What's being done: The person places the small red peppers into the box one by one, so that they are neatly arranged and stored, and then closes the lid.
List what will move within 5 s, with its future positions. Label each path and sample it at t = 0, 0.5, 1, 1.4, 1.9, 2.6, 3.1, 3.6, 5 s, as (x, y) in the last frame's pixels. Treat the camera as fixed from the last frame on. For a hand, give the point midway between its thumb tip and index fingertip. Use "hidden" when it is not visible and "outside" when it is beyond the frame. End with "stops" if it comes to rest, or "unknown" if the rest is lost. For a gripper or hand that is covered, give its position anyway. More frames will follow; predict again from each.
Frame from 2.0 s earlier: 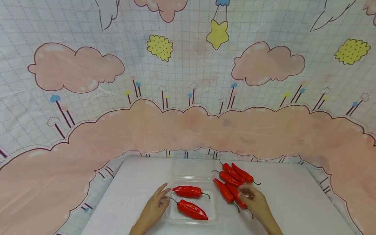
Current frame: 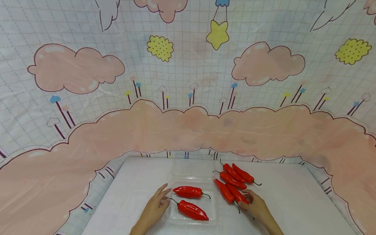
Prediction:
small red pepper: (237, 195) (237, 194) (237, 195) (239, 194) (241, 192) (242, 190) (240, 189) (235, 189) (221, 191)
right hand: (235, 197) (235, 198) (236, 198) (238, 196) (241, 194) (240, 190) (237, 191) (233, 191) (221, 194)

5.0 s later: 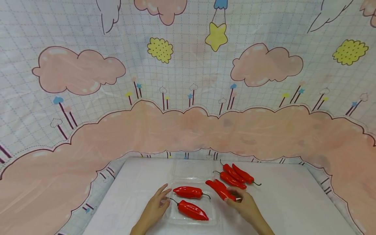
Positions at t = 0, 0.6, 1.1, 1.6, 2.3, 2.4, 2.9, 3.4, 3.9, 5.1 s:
small red pepper: (221, 191) (214, 193) (207, 192) (202, 191) (197, 194) (195, 194) (192, 195) (191, 196) (190, 198) (189, 202)
right hand: (221, 194) (214, 196) (207, 195) (203, 193) (197, 194) (196, 194) (193, 194) (191, 197) stops

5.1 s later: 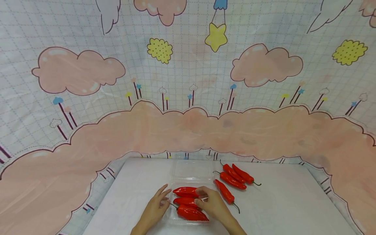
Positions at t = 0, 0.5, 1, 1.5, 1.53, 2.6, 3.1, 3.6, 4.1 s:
right hand: (190, 197) (191, 193) (196, 188) (202, 184) (202, 184) (217, 181) (221, 181) (225, 181) (231, 183)

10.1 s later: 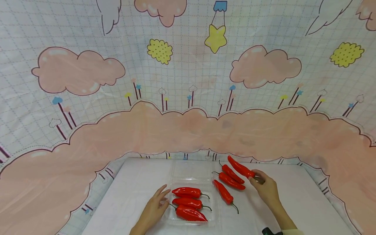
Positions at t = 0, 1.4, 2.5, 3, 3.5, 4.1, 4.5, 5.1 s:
small red pepper: (241, 168) (227, 173) (216, 181) (212, 185) (205, 187) (199, 187) (195, 187) (190, 188)
right hand: (247, 173) (234, 178) (223, 186) (217, 189) (211, 190) (205, 189) (201, 189) (196, 189)

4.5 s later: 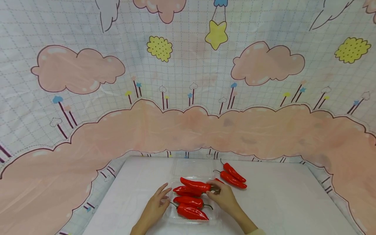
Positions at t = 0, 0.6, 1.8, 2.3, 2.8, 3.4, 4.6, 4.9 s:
small red pepper: (196, 186) (191, 186) (189, 186) (189, 189) (187, 192) stops
right hand: (202, 187) (197, 188) (195, 186) (197, 184) (197, 184) (199, 181) (211, 177) (216, 177)

